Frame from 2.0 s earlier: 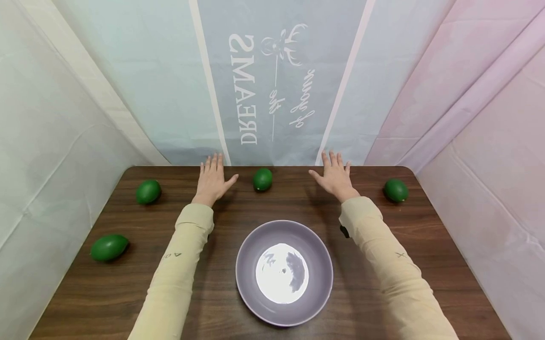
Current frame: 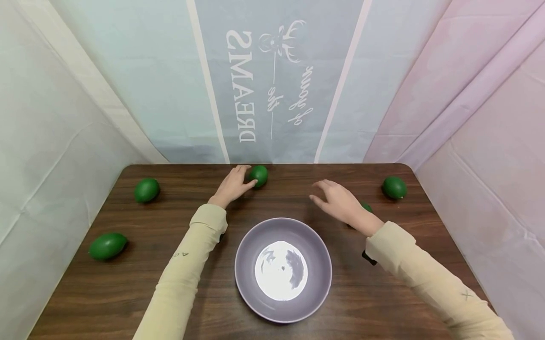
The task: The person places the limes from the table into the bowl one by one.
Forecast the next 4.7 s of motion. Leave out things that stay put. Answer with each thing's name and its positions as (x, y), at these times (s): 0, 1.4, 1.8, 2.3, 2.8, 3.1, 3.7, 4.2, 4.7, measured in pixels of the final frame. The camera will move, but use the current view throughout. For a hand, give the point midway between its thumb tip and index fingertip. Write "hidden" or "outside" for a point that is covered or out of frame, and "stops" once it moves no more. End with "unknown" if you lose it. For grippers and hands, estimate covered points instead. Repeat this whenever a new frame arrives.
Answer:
left hand: (257, 173) (267, 174) (268, 174) (270, 174) (271, 175) (271, 178) (269, 180) (265, 182) (264, 184)
right hand: (315, 192) (311, 216) (310, 221) (311, 224) (312, 227) stops

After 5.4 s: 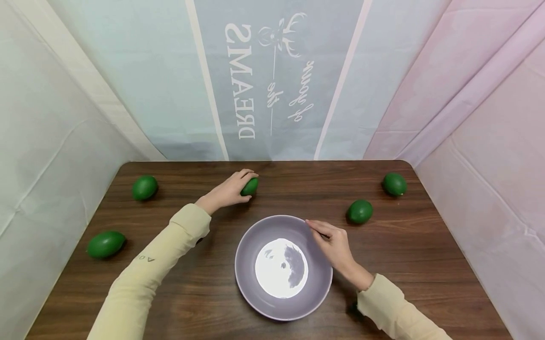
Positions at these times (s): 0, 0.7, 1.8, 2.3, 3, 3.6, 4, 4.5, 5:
green lime: (249, 186) (247, 190) (246, 198) (247, 203) (254, 212) (260, 220) (264, 227) (268, 234) (271, 241)
left hand: (258, 186) (256, 191) (256, 201) (257, 206) (265, 216) (271, 224) (275, 232) (280, 239) (281, 247)

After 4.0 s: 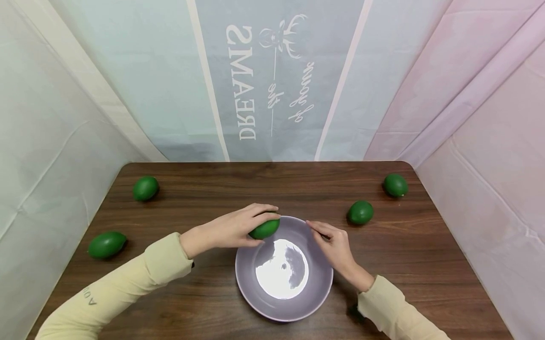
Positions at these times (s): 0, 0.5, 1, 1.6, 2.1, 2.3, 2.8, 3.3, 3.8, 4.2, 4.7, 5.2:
green lime: (264, 227) (268, 234) (271, 241) (272, 248) stops
left hand: (275, 232) (280, 240) (282, 247) (282, 254) (284, 256) (284, 256) (283, 256) (285, 254) (283, 248) (277, 242) (269, 236) (261, 232)

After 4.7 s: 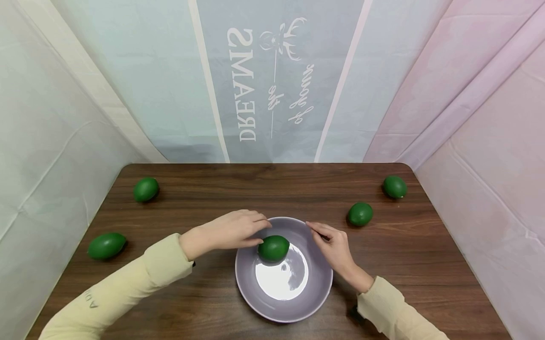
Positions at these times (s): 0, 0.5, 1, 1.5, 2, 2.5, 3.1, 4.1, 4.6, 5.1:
left hand: (270, 236) (262, 232) (253, 231) (242, 229) (231, 229) (223, 229) (213, 227) (195, 224) (185, 221) (175, 217)

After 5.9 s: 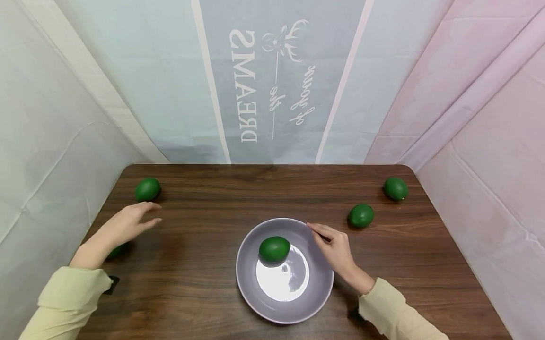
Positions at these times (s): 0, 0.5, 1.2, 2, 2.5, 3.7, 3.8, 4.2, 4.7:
left hand: (160, 215) (151, 216) (136, 221) (124, 230) (122, 234) (121, 239) (121, 239) (120, 240) (125, 240)

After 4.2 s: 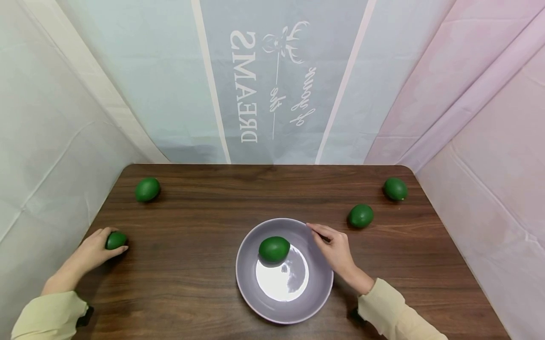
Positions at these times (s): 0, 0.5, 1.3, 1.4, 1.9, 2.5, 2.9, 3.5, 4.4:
green lime: (112, 243) (116, 240) (125, 236) (126, 235) (132, 232) (141, 231) (146, 229) (155, 229) (169, 228)
left hand: (120, 241) (126, 241) (135, 237) (136, 237) (143, 234) (151, 231) (156, 231) (166, 231) (180, 231)

